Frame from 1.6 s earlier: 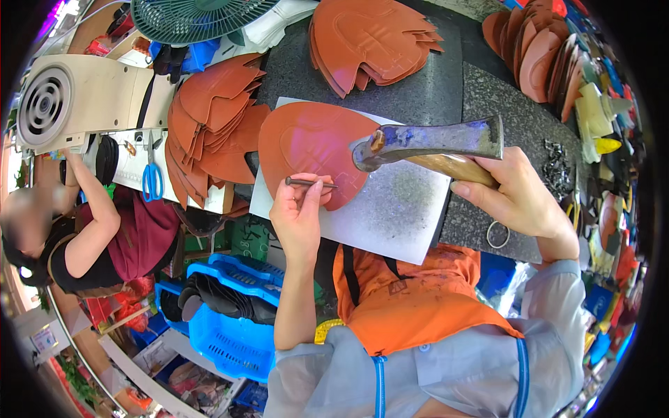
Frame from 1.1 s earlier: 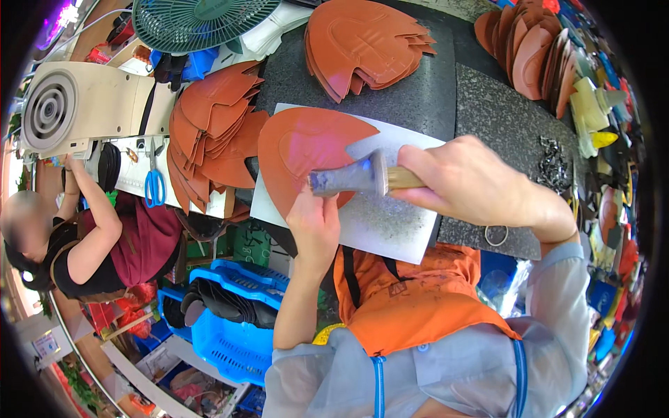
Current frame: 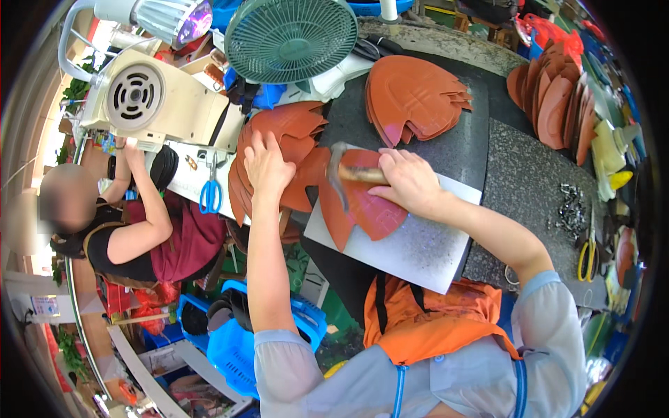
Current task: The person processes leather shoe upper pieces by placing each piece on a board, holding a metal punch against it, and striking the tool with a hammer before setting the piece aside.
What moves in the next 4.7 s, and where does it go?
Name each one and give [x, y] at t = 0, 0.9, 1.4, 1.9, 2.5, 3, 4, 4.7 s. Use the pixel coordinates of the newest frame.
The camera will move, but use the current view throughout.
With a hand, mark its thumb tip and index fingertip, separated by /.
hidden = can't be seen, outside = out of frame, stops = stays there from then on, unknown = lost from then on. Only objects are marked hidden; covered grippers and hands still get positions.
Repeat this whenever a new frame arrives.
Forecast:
hammer with wooden handle: [355, 175] [430, 153] [466, 206] [474, 211] [492, 193] [404, 181] [408, 129] [484, 171]
thin metal punch: hidden [306, 231] [371, 237] [375, 235] [380, 229] [387, 230] [286, 198] [292, 203]
brown leather shoe upper: [358, 196] [410, 94] [410, 94] [410, 94] [410, 94] [410, 94] hidden hidden
brown leather shoe upper: hidden [356, 180] [403, 88] stops
brown leather shoe upper: hidden [301, 169] [317, 171] [317, 171] [317, 171] [317, 171] [317, 171] [351, 198]
left hand: [278, 158]/[272, 136] [311, 230]/[323, 210] [374, 239]/[373, 227] [382, 236]/[381, 230] [388, 229]/[387, 225] [393, 232]/[392, 227] [293, 196]/[290, 192] [297, 206]/[290, 181]
right hand: [379, 189]/[388, 163] [439, 177]/[441, 161] [469, 235]/[478, 220] [478, 238]/[486, 218] [486, 229]/[498, 207] [421, 202]/[430, 178] [431, 143]/[425, 126] [483, 192]/[489, 184]

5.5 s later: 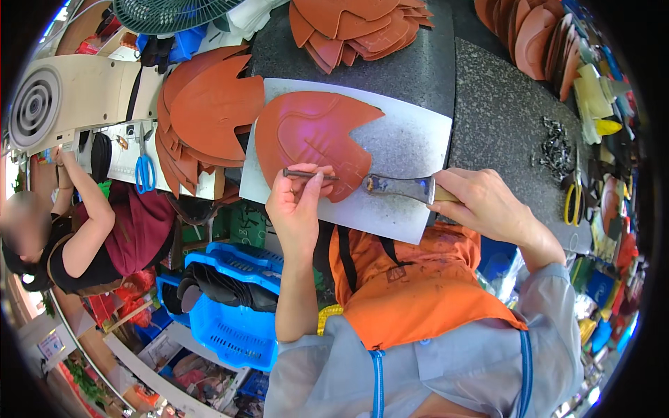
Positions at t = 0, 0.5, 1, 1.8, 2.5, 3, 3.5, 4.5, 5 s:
hammer with wooden handle: [418, 190] [423, 195] [423, 170] [477, 96] [293, 145] outside [435, 115] [462, 84] [300, 142]
thin metal punch: [309, 175] [312, 174] [318, 175] [324, 167] [313, 174] [306, 179] [308, 171] [318, 167] hidden
brown leather shoe upper: [311, 141] [311, 141] [311, 141] [311, 141] [309, 151] [332, 6] [334, 14] stops
brown leather shoe upper: [212, 110] [212, 110] [212, 110] [212, 110] [208, 98] [310, 135] [305, 141] [305, 141] [299, 150]
left hand: [316, 174]/[312, 166] [319, 173]/[316, 166] [326, 177]/[325, 172] [331, 166]/[331, 164] [228, 128]/[227, 106] [296, 195]/[305, 168] [317, 172]/[317, 163] [326, 167]/[325, 163] [199, 109]/[195, 87]
right hand: [435, 207]/[438, 188] [442, 208]/[441, 188] [448, 200]/[448, 176] [474, 161]/[481, 119] [333, 138]/[339, 120] [375, 22]/[385, 8] [460, 161]/[469, 137] [456, 155]/[449, 113] [343, 144]/[344, 111]

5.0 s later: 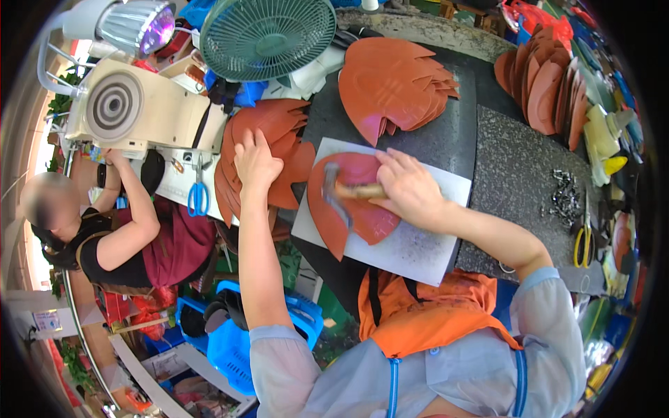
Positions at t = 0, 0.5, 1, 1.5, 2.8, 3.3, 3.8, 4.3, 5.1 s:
hammer with wooden handle: [350, 192] [378, 71] [421, 157] [422, 218] [422, 185] [410, 199] [342, 191] [404, 88] [454, 189]
thin metal punch: hidden hidden hidden [341, 210] [354, 202] [357, 207] hidden hidden [354, 217]
brown leather shoe upper: [350, 199] [383, 86] [384, 84] [384, 84] [384, 84] [384, 84] [384, 84] hidden hidden
brown leather shoe upper: hidden [269, 137] [329, 174] [348, 186] [348, 186] [348, 186] [340, 194] [376, 78] [378, 77]
brown leather shoe upper: hidden hidden [280, 159] [292, 156] [292, 156] [292, 156] [289, 151] [352, 190] [350, 191]
left hand: [264, 151]/[263, 131] [277, 159]/[277, 152] [318, 218]/[324, 198] [344, 212]/[344, 202] [358, 204]/[358, 200] [367, 210]/[366, 211] [288, 203]/[289, 172] [337, 232]/[352, 213] [360, 218]/[359, 212]
right hand: [384, 198]/[388, 170] [403, 80]/[408, 69] [435, 180]/[443, 165] [441, 233]/[446, 217] [442, 212]/[454, 192] [442, 210]/[448, 187] [378, 186]/[379, 174] [427, 111]/[431, 95] [465, 216]/[472, 196]

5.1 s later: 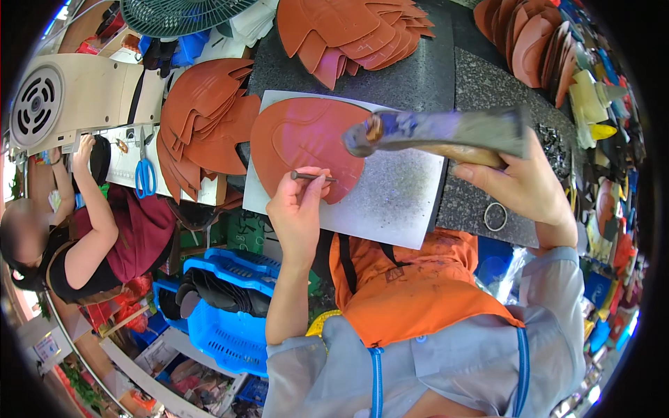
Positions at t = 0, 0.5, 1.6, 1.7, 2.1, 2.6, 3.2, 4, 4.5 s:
hammer with wooden handle: [439, 139] [423, 137] [295, 148] [294, 140] [287, 124] outside [399, 167] [361, 159] [423, 94]
thin metal punch: [311, 177] [314, 168] hidden hidden hidden hidden [290, 168] [298, 166] [304, 164]
brown leather shoe upper: [304, 146] [304, 146] [305, 148] [304, 147] [302, 145] [343, 19] stops
brown leather shoe upper: hidden hidden [202, 102] [206, 105] [215, 118] [253, 128] [295, 138] stops
left hand: [319, 178]/[317, 170] [319, 166]/[319, 161] [212, 130]/[210, 115] [222, 141]/[219, 128] [242, 154]/[234, 134] [267, 174]/[269, 149] [295, 169]/[293, 163] [313, 171]/[310, 158] [310, 162]/[310, 159]
right hand: [455, 173]/[463, 149] [439, 172]/[457, 149] [336, 144]/[338, 124] [333, 141]/[335, 122] [325, 138]/[328, 117] outside [421, 183]/[430, 167] [392, 181]/[400, 146] [414, 145]/[426, 112]

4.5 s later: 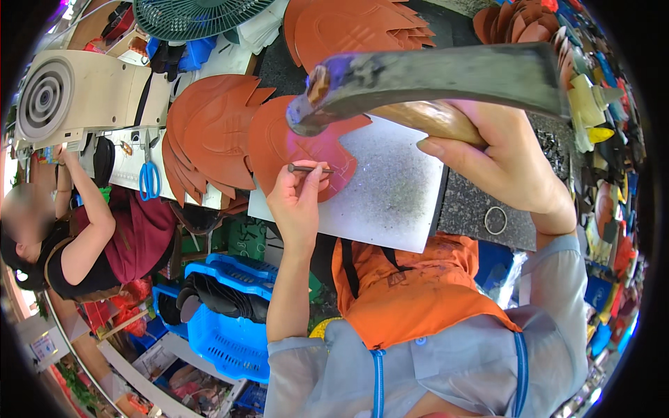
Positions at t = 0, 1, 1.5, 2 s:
hammer with wooden handle: [429, 101] outside [440, 114] [451, 139]
thin metal punch: [310, 169] [307, 177] [305, 182] [312, 179]
brown leather shoe upper: [300, 146] [344, 30] stops
brown leather shoe upper: [223, 127] [236, 122] [302, 154] [305, 154]
left hand: [317, 167]/[317, 164] [257, 173]/[260, 149] [311, 183]/[309, 170] [320, 177]/[320, 172]
right hand: [420, 150]/[431, 118] [364, 12]/outside [451, 154]/[460, 130] [460, 170]/[459, 142]

